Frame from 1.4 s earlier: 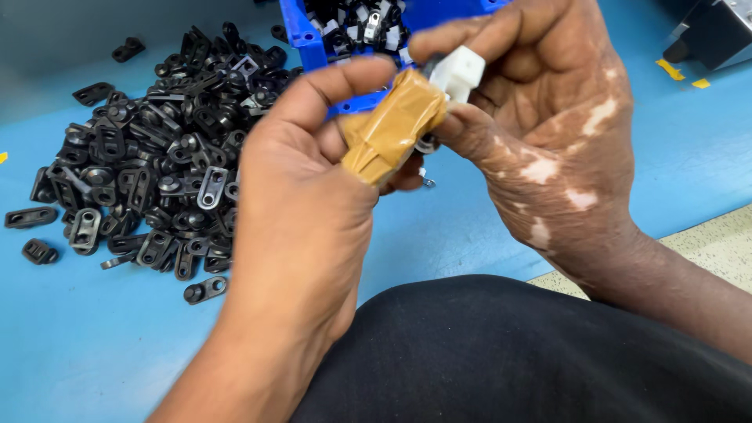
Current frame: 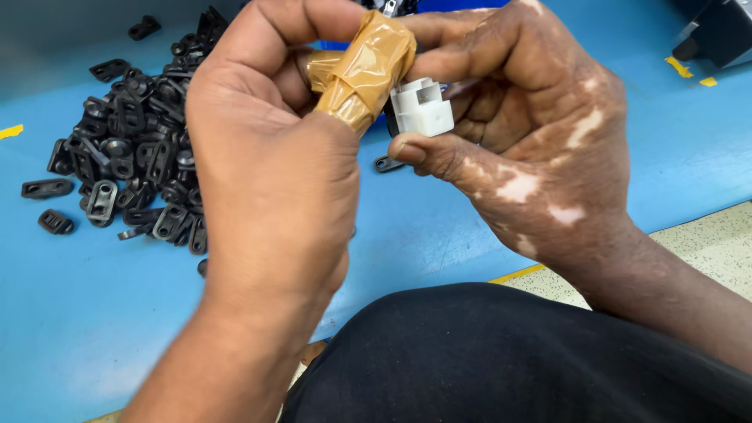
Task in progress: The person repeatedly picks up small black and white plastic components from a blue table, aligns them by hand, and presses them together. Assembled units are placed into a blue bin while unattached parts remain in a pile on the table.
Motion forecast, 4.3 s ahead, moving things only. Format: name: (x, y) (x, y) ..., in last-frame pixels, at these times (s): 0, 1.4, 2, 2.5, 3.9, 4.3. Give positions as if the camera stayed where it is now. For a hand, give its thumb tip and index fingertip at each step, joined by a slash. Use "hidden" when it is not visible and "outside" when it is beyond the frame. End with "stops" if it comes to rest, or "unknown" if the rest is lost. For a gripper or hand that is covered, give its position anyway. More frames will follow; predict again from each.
white connector with black oval cover: (418, 106) (455, 91) (447, 122) (462, 90) (397, 107) (413, 64)
left hand: (377, 66)/(364, 19) (393, 77)/(389, 27) (391, 120)/(400, 94) (389, 161)/(375, 47) (355, 118)/(389, 108) (401, 105)/(397, 37)
right hand: (395, 142)/(427, 57) (455, 148)/(507, 36) (449, 165)/(475, 51) (423, 85)/(443, 2) (421, 123)/(423, 81) (419, 81)/(423, 57)

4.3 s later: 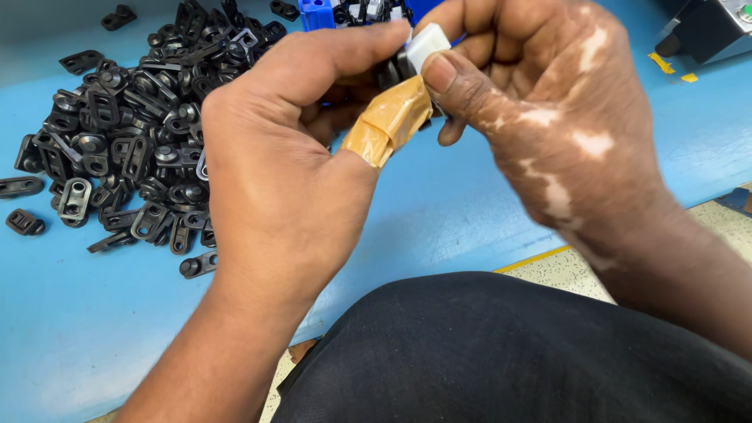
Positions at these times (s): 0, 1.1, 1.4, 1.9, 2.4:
white connector with black oval cover: (421, 53) (481, 12) (494, 26) (464, 51) (480, 50)
left hand: (408, 95)/(405, 25) (387, 86)/(370, 56) (401, 80)/(389, 18) (405, 15)/outside (422, 95)/(403, 3)
right hand: (427, 71)/(430, 47) (448, 65)/(478, 14) (434, 51)/(447, 36) (428, 68)/(451, 36) (432, 95)/(472, 30)

